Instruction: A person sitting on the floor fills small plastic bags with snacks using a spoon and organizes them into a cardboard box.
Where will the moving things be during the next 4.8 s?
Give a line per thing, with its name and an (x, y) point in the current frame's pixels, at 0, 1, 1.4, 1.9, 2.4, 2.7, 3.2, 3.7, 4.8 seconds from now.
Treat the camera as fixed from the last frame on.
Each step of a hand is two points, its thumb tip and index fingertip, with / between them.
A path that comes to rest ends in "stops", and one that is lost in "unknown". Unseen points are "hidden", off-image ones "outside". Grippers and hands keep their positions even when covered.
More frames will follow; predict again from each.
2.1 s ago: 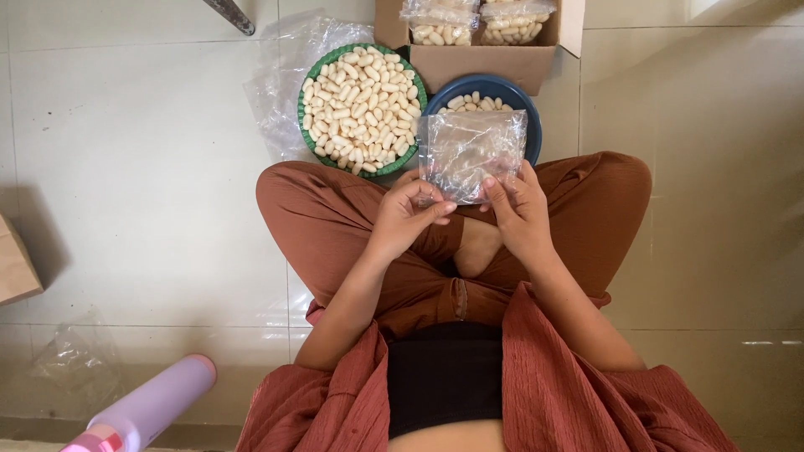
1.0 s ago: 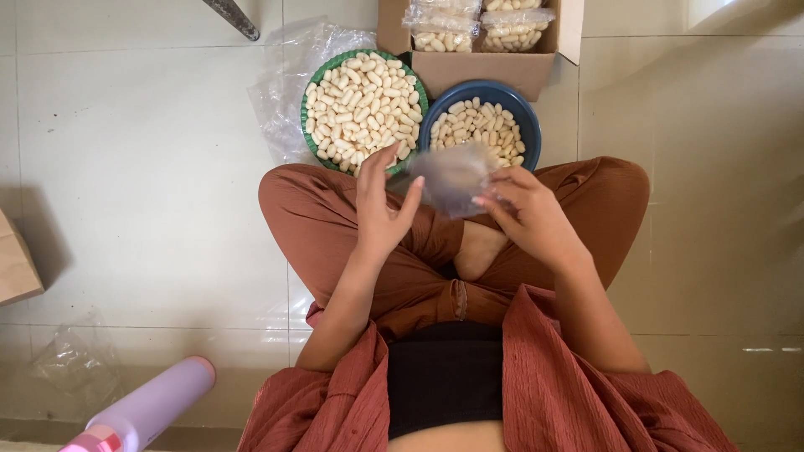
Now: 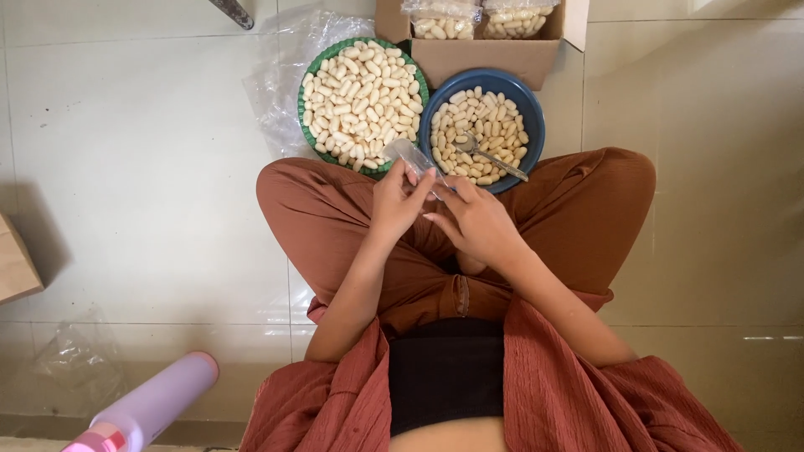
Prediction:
small clear plastic bag: (418, 169) (453, 188) (448, 183) (449, 178) (446, 175) (459, 190) (439, 180) (433, 175) (434, 171)
metal spoon: (487, 156) (487, 156) (487, 156) (487, 156) (487, 156) (487, 156) (487, 156) (489, 155) (516, 142)
left hand: (434, 173)/(416, 186) (470, 221)/(456, 173) (466, 216)/(428, 187) (470, 211)/(427, 185) (470, 205)/(429, 188) (464, 194)/(440, 200) (465, 189)/(428, 182) (454, 182)/(418, 174) (452, 180)/(420, 165)
right hand: (428, 218)/(435, 187) (455, 202)/(469, 179) (465, 224)/(484, 199) (555, 332)/(548, 260) (509, 233)/(521, 175) (457, 191)/(472, 153) (493, 152)/(486, 144) (502, 174)/(511, 171) (571, 138)/(538, 137)

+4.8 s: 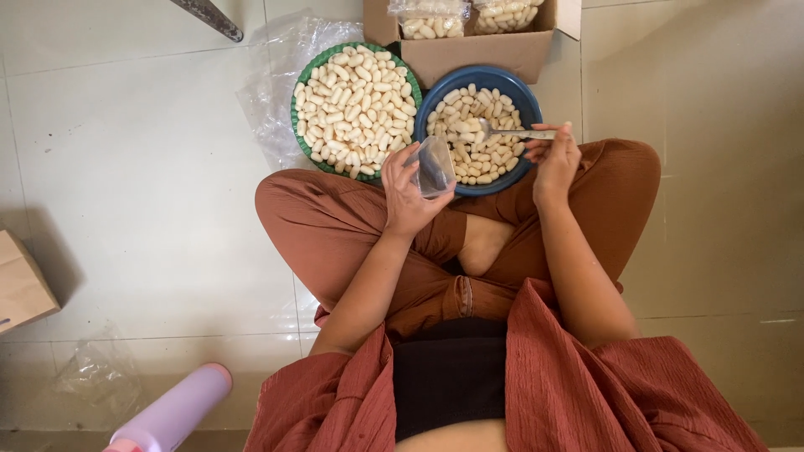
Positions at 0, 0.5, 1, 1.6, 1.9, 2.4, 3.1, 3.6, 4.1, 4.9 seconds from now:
metal spoon: (513, 133) (513, 148) (534, 118) (501, 137) (502, 135) (524, 136) (495, 134) (502, 152) (502, 148) (489, 146)
left hand: (452, 175)/(417, 162) (458, 175)/(428, 149) (455, 171)/(421, 147) (452, 171)/(416, 150) (453, 170)/(416, 148) (452, 172)/(419, 146) (455, 173)/(423, 146) stops
right hand: (573, 125)/(539, 125) (587, 127)/(541, 134) (603, 121)/(565, 117) (525, 133)/(507, 137) (544, 127)/(519, 131) (598, 132)/(565, 128) (564, 137)/(531, 133) (542, 135)/(523, 145) (551, 126)/(524, 135) (561, 126)/(527, 132)

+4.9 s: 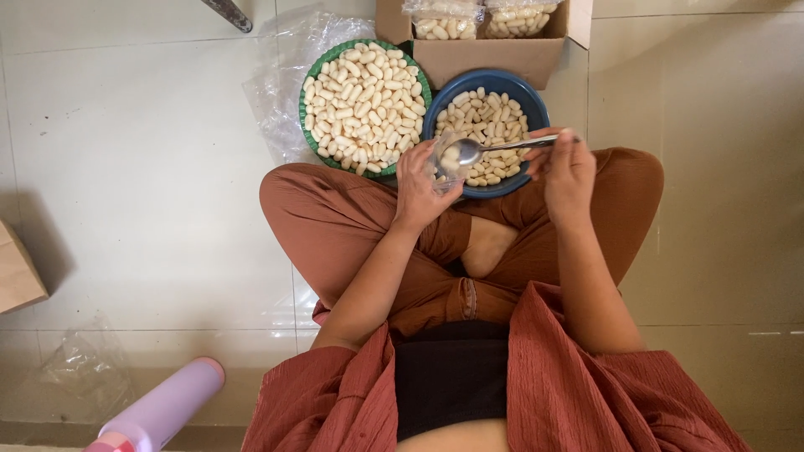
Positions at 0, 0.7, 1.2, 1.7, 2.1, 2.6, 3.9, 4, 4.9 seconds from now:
small clear plastic bag: (448, 162) (447, 160) (447, 159) (447, 159) (450, 160) (446, 159) (449, 159) (450, 161) (463, 179)
metal spoon: (505, 147) (531, 137) (527, 139) (527, 141) (526, 139) (530, 137) (551, 138) (546, 135) (493, 167)
left hand: (464, 174)/(434, 143) (459, 171)/(431, 143) (459, 172)/(431, 144) (459, 172)/(431, 145) (462, 174)/(437, 143) (460, 172)/(433, 144) (463, 174)/(434, 143) (463, 175)/(435, 143) (477, 195)/(452, 165)
right hand: (571, 131)/(536, 136) (554, 127)/(539, 131) (577, 125)/(549, 130) (589, 130)/(558, 133) (602, 123)/(561, 127) (558, 127)/(542, 132) (624, 129)/(586, 129) (621, 125)/(581, 124) (479, 162)/(473, 164)

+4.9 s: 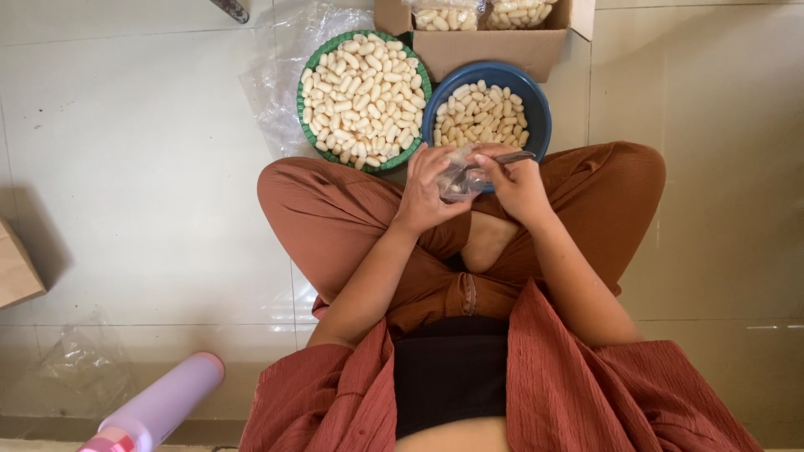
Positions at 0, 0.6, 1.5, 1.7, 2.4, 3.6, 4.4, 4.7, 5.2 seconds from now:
small clear plastic bag: (461, 175) (456, 158) (460, 172) (460, 182) (440, 146) (438, 140) (460, 158) (453, 158) (445, 147)
metal spoon: (491, 162) (511, 153) (495, 171) (486, 175) (555, 114) (542, 129) (520, 144) (535, 134) (522, 135)
left hand: (475, 191)/(450, 161) (427, 154)/(431, 151) (435, 151)/(446, 153) (437, 157)/(451, 165) (420, 147)/(417, 143) (415, 137)/(411, 140) (434, 142)/(443, 138) (432, 148)/(435, 140) (429, 144)/(394, 116)
right hand: (477, 157)/(471, 160) (536, 139)/(500, 139) (497, 169)/(486, 170) (488, 174)/(481, 172) (590, 105)/(557, 112) (579, 121)/(550, 123) (542, 131)/(515, 139) (578, 119)/(544, 125) (545, 125)/(527, 132)

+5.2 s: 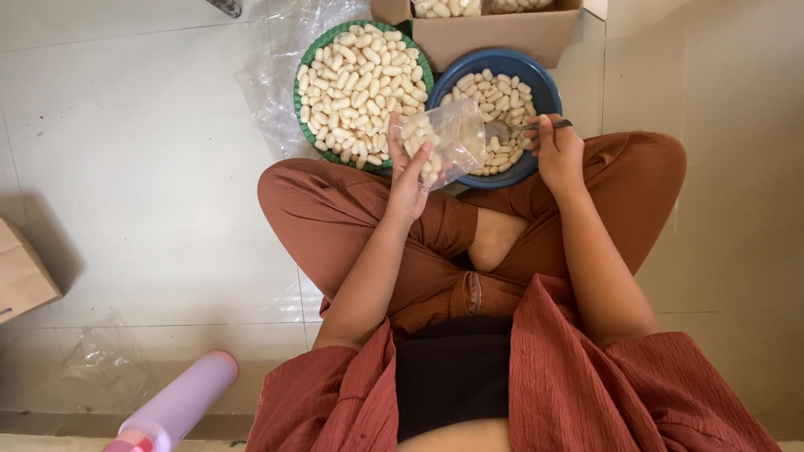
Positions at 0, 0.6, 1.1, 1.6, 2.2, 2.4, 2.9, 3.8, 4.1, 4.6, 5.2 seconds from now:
small clear plastic bag: (443, 143) (435, 139) (439, 139) (461, 161) (441, 148) (442, 147) (440, 147) (459, 158) (464, 171) (448, 140) (451, 149)
metal spoon: (524, 128) (520, 129) (564, 122) (502, 156) (529, 130) (512, 135) (529, 132) (499, 147) (500, 156) (528, 133) (489, 162)
left hand: (426, 141)/(391, 112) (417, 139)/(377, 112) (419, 136)/(380, 110) (438, 147)/(412, 110) (417, 138)/(387, 110) (417, 138)/(389, 109) (415, 138)/(388, 110) (434, 143)/(440, 129) (443, 147)/(460, 126) (433, 152)/(424, 128) (437, 155)/(436, 140)
right hand: (547, 117)/(529, 125) (555, 113)/(527, 122) (619, 108)/(585, 111) (529, 149)/(512, 152) (544, 123)/(534, 128) (526, 126)/(509, 132) (565, 120)/(539, 122) (520, 141)/(505, 147) (523, 138)/(505, 147) (566, 121)/(544, 130) (500, 181)/(494, 159)

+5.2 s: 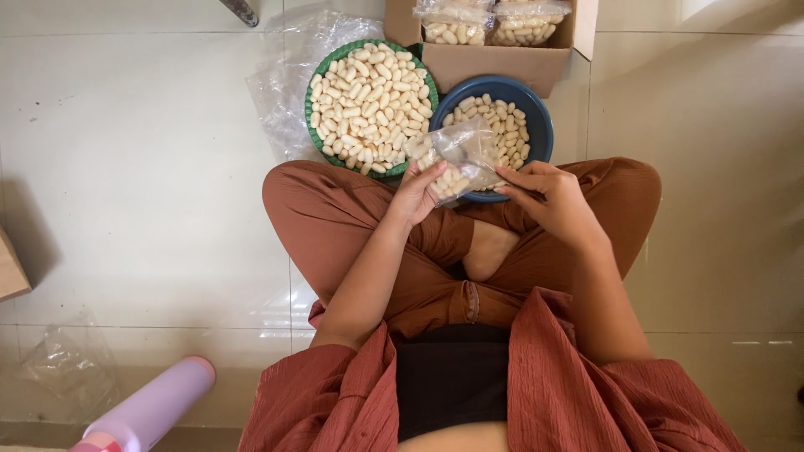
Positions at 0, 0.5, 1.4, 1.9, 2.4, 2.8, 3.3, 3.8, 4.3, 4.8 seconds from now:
small clear plastic bag: (454, 159) (456, 166) (462, 177) (441, 157) (445, 165) (447, 165) (445, 164) (465, 183) (465, 184) (456, 180)
metal spoon: (495, 171) (504, 171) (490, 174) (554, 127) (512, 135) (516, 142) (552, 155) (505, 179) (500, 169) (527, 165)
left hand: (441, 164)/(439, 151) (442, 165)/(439, 151) (449, 160)/(457, 157) (416, 141)/(430, 142) (416, 148)/(427, 147) (421, 146)/(428, 146) (416, 134)/(426, 140) (431, 139)/(454, 148) (437, 139)/(460, 158) (433, 140)/(452, 157)
right hand: (505, 190)/(499, 169) (526, 188)/(518, 171) (520, 176)/(493, 181) (589, 149)/(575, 138) (518, 148)/(518, 143) (535, 149)/(525, 145) (582, 164)/(567, 160) (531, 178)/(519, 177) (525, 167)/(514, 168) (573, 154)/(549, 169)

